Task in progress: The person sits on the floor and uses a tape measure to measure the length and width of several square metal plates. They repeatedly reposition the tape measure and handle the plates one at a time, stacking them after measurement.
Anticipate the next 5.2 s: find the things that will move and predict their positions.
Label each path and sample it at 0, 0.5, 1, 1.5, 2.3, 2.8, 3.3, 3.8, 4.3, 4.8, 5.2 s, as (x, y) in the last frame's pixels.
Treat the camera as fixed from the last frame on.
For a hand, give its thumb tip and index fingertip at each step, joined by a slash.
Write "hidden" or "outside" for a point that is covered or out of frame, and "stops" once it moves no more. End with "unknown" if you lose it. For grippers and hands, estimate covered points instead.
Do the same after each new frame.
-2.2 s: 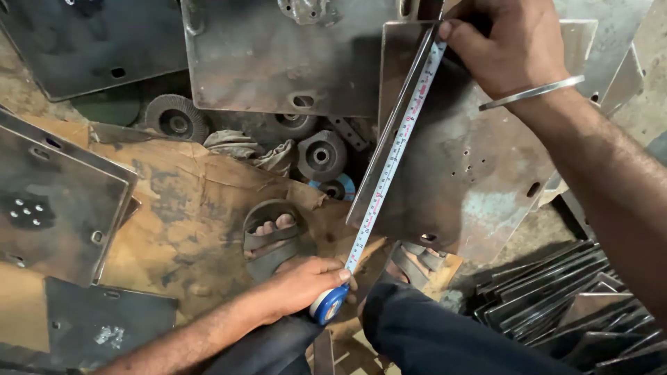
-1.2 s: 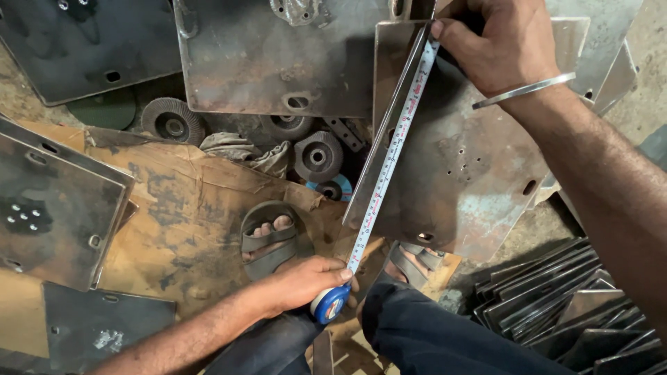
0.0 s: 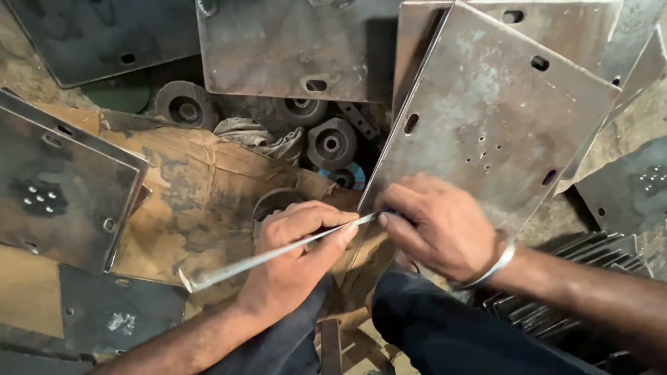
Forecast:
blue and white tape measure: (396, 219) (500, 68) (460, 57) (469, 50) (470, 55) (483, 83) (481, 95) (471, 103) (469, 104) (468, 99) (472, 91)
left hand: (347, 229)/(349, 219) (345, 204)/(339, 178) (378, 212)/(369, 189) (380, 217)/(400, 165) (377, 222)/(401, 164) (378, 221)/(404, 162) (383, 219)/(403, 164) (373, 220)/(403, 159) stops
right hand: (388, 224)/(385, 211) (483, 84)/(501, 72) (442, 77)/(454, 59) (452, 79)/(465, 51) (450, 85)/(459, 55) (446, 97)/(479, 76) (451, 102)/(481, 91) (444, 114)/(473, 106) (442, 113)/(473, 103) (443, 115)/(468, 104) (441, 114)/(467, 102)

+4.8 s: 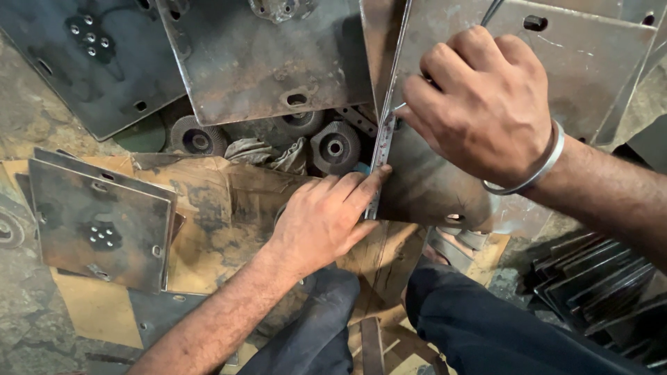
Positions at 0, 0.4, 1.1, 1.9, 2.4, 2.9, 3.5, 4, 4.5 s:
blue and white tape measure: (436, 89) (437, 80) (432, 76) (437, 71) (465, 66) (499, 93) (501, 109) (484, 146) (404, 241)
left hand: (371, 229)/(384, 166) (374, 228)/(382, 164) (375, 225)/(387, 160) (380, 180)/(389, 124) (388, 172)/(392, 119) (389, 176)/(391, 123) (389, 177)/(392, 124) (394, 211)/(383, 155) (404, 266)/(397, 198)
right hand: (409, 113)/(426, 98) (409, 112)/(427, 94) (404, 102)/(422, 86) (407, 102)/(426, 83) (424, 79)/(451, 61) (476, 77)/(498, 68) (475, 98)/(497, 85) (452, 147)/(463, 135) (398, 215)/(391, 214)

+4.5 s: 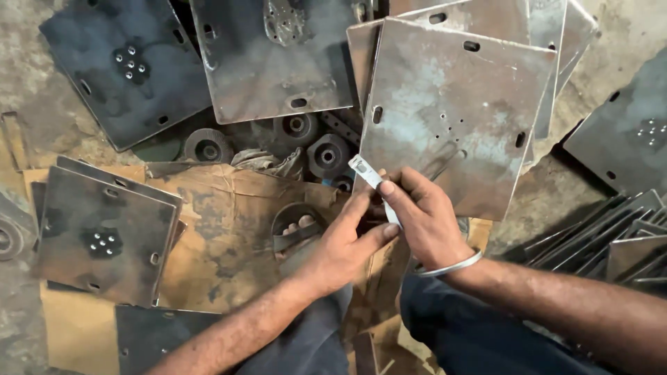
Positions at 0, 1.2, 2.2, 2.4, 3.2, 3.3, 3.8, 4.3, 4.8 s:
blue and white tape measure: (390, 208) (350, 263) (350, 258) (348, 258) (344, 247) (343, 248) (355, 260) stops
left hand: (392, 226)/(382, 175) (359, 232)/(367, 245) (356, 228)/(365, 241) (355, 227)/(362, 240) (350, 224)/(345, 238) stops
right hand: (384, 186)/(378, 190) (386, 53)/(392, 63) (398, 266)/(407, 255) (410, 257)/(420, 251) (402, 251)/(414, 245) (402, 251)/(413, 244) (401, 251)/(414, 244) (401, 251)/(413, 245) (399, 252)/(409, 242)

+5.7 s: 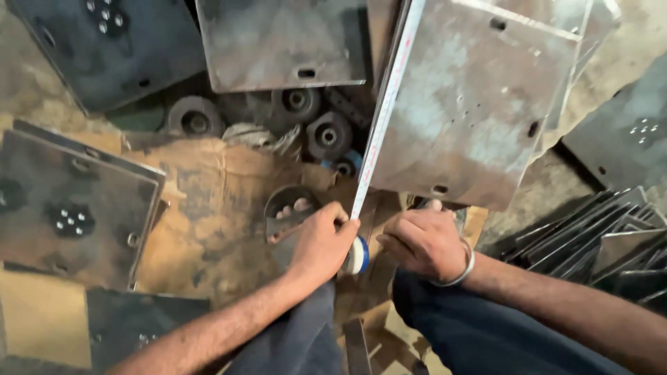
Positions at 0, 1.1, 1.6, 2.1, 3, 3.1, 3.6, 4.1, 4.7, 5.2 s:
blue and white tape measure: (356, 255) (354, 254) (353, 257) (353, 264) (464, 225) (476, 224) (470, 277) (478, 253) (460, 265) (466, 267)
left hand: (356, 220)/(342, 228) (353, 220)/(339, 227) (352, 223)/(337, 229) (357, 230)/(344, 233) (488, 219)/(481, 218) (516, 209)/(509, 208) (597, 104)/(563, 82) (429, 222)/(429, 199) (414, 202)/(441, 168) (411, 202)/(436, 171)

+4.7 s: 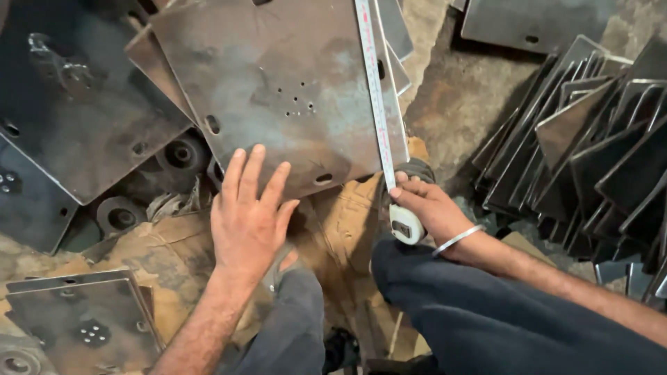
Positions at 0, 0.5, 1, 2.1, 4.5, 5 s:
rusty square steel plate with holes: (295, 97) (295, 97) (295, 97) (292, 90) (251, 127) (251, 127)
left hand: (294, 204)/(286, 165) (293, 206)/(285, 169) (289, 207)/(281, 168) (251, 214)/(230, 208) unknown
right hand: (394, 191)/(387, 198) (399, 190)/(388, 199) (404, 185)/(392, 192) (388, 156)/(400, 122) (643, 94)/outside outside/(428, 294)

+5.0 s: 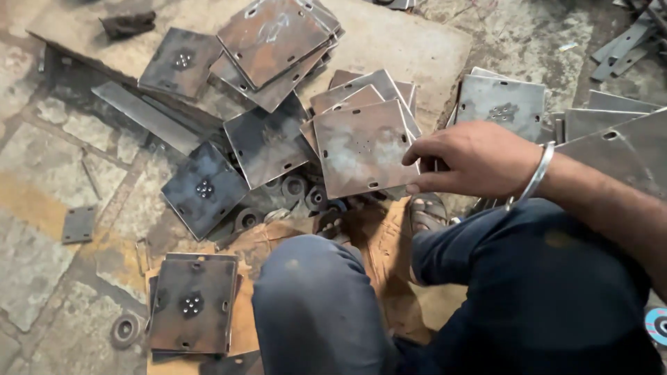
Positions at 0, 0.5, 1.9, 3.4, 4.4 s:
rusty square steel plate with holes: (364, 148) (364, 148) (355, 147) (351, 151) (364, 145)
right hand: (413, 193)/(409, 164) (417, 175)/(423, 156) (421, 224)/(426, 208) (420, 226)/(426, 212) (414, 176)/(422, 176)

